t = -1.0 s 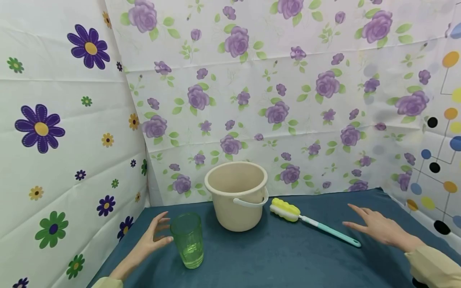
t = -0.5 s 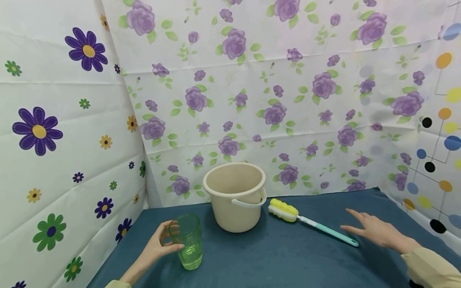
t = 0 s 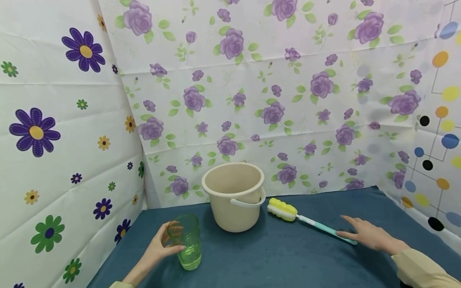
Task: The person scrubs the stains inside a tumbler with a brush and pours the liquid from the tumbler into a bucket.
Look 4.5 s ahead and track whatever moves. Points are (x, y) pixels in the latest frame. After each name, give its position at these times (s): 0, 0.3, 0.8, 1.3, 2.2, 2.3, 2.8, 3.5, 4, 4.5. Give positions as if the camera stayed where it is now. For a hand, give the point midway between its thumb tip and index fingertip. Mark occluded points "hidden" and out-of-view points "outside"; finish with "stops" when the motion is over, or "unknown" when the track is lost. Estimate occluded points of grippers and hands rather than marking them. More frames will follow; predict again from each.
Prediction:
green transparent tumbler: (187, 242) (187, 241) (187, 242) (187, 242) (186, 242) (186, 242) (188, 241) (193, 241) (197, 242) (203, 241)
yellow sponge brush with teal handle: (312, 222) (312, 222) (312, 222) (311, 221) (307, 213) (307, 213) (307, 211) (312, 210) (320, 210) (314, 210)
left hand: (180, 229) (181, 229) (181, 229) (181, 228) (181, 228) (181, 228) (183, 228) (190, 227) (197, 228) (202, 229)
right hand: (334, 223) (334, 231) (332, 235) (332, 232) (323, 216) (323, 216) (323, 214) (334, 211) (345, 209) (340, 206)

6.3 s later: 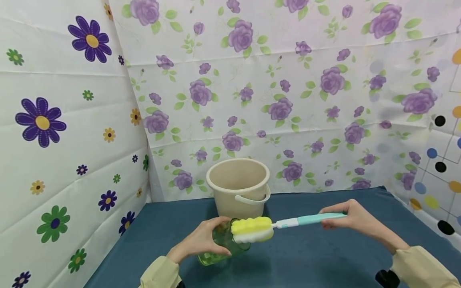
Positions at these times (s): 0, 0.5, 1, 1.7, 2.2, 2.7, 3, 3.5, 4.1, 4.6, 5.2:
yellow sponge brush with teal handle: (291, 222) (281, 227) (273, 230) (267, 232) (264, 236) stops
right hand: (317, 216) (307, 221) (299, 223) (291, 225) (288, 228) stops

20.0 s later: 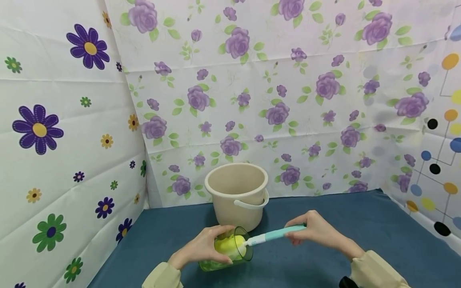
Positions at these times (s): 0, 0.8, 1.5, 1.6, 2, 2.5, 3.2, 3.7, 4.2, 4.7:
yellow sponge brush with teal handle: (259, 238) (259, 240) (261, 235) (262, 236) (261, 239) (265, 233) (266, 235) (269, 230) (269, 235) (268, 229)
right hand: (281, 230) (281, 232) (284, 228) (284, 228) (284, 229) (288, 223) (290, 225) (292, 219) (293, 222) (292, 217)

